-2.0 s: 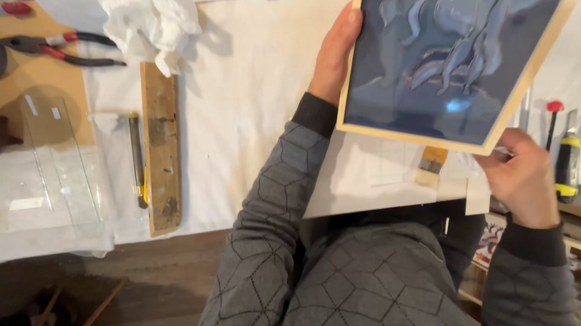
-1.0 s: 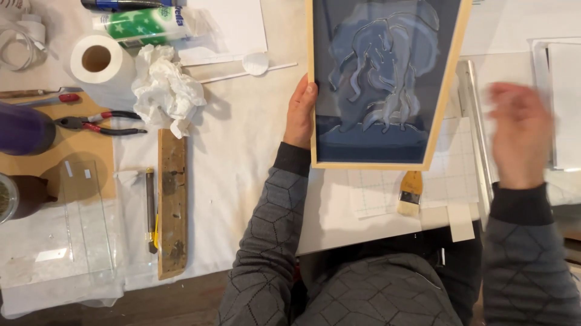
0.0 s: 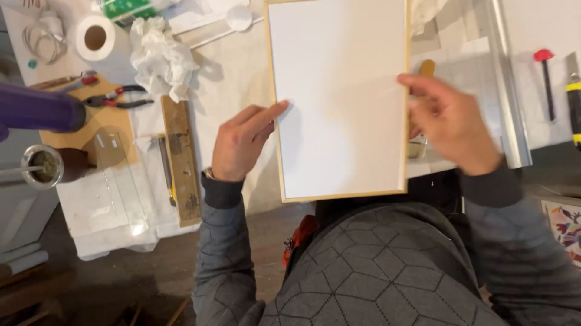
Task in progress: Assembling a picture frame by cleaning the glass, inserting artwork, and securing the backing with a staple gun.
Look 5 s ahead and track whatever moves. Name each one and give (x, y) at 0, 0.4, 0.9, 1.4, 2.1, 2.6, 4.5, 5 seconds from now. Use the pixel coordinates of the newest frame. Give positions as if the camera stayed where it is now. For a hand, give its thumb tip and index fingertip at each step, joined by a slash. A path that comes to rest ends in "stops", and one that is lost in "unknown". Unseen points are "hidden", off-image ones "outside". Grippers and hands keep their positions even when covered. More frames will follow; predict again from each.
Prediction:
wooden picture frame with blue artwork: (340, 98) (336, 98) (331, 96) (326, 93) (322, 100) stops
worn wooden slat: (182, 161) (182, 161) (182, 161) (182, 161) (182, 161) (186, 142) (263, 115) (263, 115)
left hand: (274, 126)/(284, 100) (278, 127)/(279, 102) (275, 130)/(272, 109) (282, 122)/(271, 107) (274, 119)/(268, 110) (206, 156)/(183, 142) unknown
right hand: (406, 105)/(398, 82) (378, 97)/(381, 71) (373, 99)/(378, 75) (334, 114)/(337, 82) (397, 167)/(410, 169) (397, 180)/(411, 185) (393, 180)/(406, 182) (396, 168)/(409, 166)

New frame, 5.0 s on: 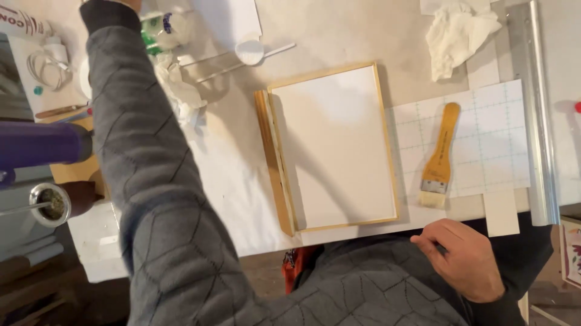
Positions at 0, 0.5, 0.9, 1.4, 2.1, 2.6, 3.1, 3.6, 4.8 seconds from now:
worn wooden slat: (275, 163) (275, 163) (275, 163) (275, 163) (269, 160) (281, 162) (283, 168) (282, 172) (262, 159)
blue and black staple gun: hidden (389, 117) (402, 263) (415, 286) (306, 108) (301, 107) (300, 107) (293, 112) (306, 173)
right hand: (412, 239)/(427, 238) (425, 175)/(493, 95) (422, 275)/(433, 256) outside/(393, 259) (319, 124)/(331, 102) (314, 120)/(321, 101) (312, 120)/(311, 104) (303, 128)/(289, 108) (311, 193)/(328, 173)

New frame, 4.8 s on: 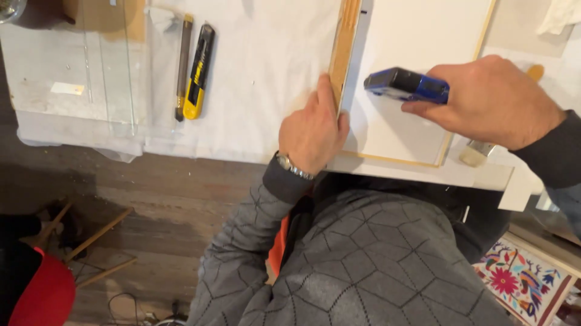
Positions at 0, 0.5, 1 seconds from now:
blue and black staple gun: (409, 86) (393, 103) (392, 102)
left hand: (343, 112)/(322, 68) (351, 105)/(329, 56) (348, 104)/(331, 55)
right hand: (407, 111)/(432, 96) (395, 127)/(422, 112) (393, 123)/(429, 115)

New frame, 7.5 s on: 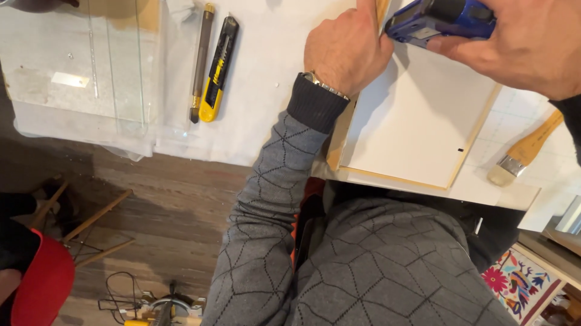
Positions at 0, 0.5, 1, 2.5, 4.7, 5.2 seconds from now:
wooden picture frame with blue artwork: (422, 91) (422, 91) (422, 91) (422, 91) (404, 116) (392, 107)
worn wooden slat: (352, 101) (352, 103) (366, 106) (375, 111) (364, 112) (364, 112)
blue and black staple gun: (440, 22) (438, 25) (434, 32) (410, 135) (578, 162) (578, 162)
left hand: (378, 37)/(363, 7) (378, 39)/(366, 7) (389, 36)/(374, 23) (361, 126)/(343, 75) (439, 58)/(426, 36) (381, 80)/(370, 10)
right hand: (429, 48)/(440, 2) (431, 50)/(438, 8) (433, 56)/(448, 32) (408, 155)/(421, 127) (415, 238)/(403, 230) (448, 210)/(455, 199)

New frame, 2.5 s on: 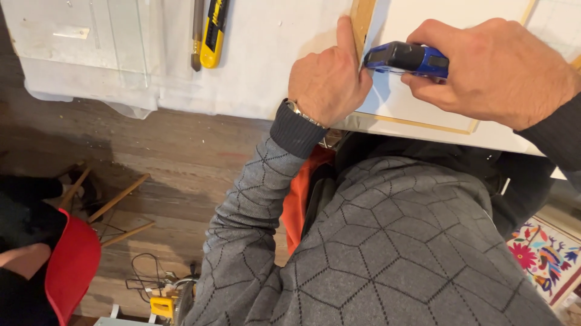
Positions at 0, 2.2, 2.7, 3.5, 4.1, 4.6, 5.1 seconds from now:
wooden picture frame with blue artwork: (445, 23) (410, 59) (397, 51) (382, 47) (404, 59) stops
worn wooden slat: (362, 23) (339, 1) (339, 1) (339, 1) outside (298, 20) (274, 32)
blue and black staple gun: (409, 60) outside outside outside outside (548, 36) outside
left hand: (361, 69)/(337, 13) outside (378, 16)/outside (346, 74)/(309, 10) (331, 41)/outside (302, 47)/(279, 23) (314, 43)/(278, 20)
right hand: (407, 83)/(420, 50) (425, 184)/(414, 180) (460, 148)/(468, 139) (465, 82)/(496, 68) (542, 89)/outside unknown

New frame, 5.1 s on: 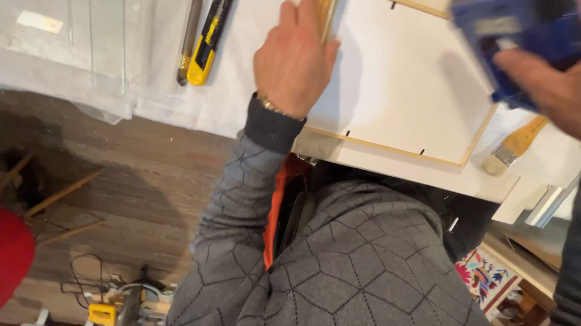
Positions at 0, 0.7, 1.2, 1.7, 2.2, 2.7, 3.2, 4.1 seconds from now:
worn wooden slat: (325, 16) (300, 20) (305, 26) (299, 22) (305, 29) (303, 49) (300, 69) (281, 78)
blue and black staple gun: (508, 41) (384, 41) (376, 39) (380, 32) (381, 36) (389, 37) (402, 49) (373, 114)
left hand: (336, 43)/(309, 10) (331, 50)/(302, 9) (328, 49)/(304, 13) (330, 45)/(308, 17) (332, 44)/(311, 21) (329, 41)/(320, 37) (324, 73)/(309, 64) (315, 108)/(289, 67)
right hand: (480, 60)/(498, 31) (386, 64)/(394, 25) (381, 62)/(389, 23) (387, 56)/(393, 19) (386, 62)/(381, 23) (386, 58)/(393, 41) (394, 68)/(398, 55) (373, 140)/(393, 118)

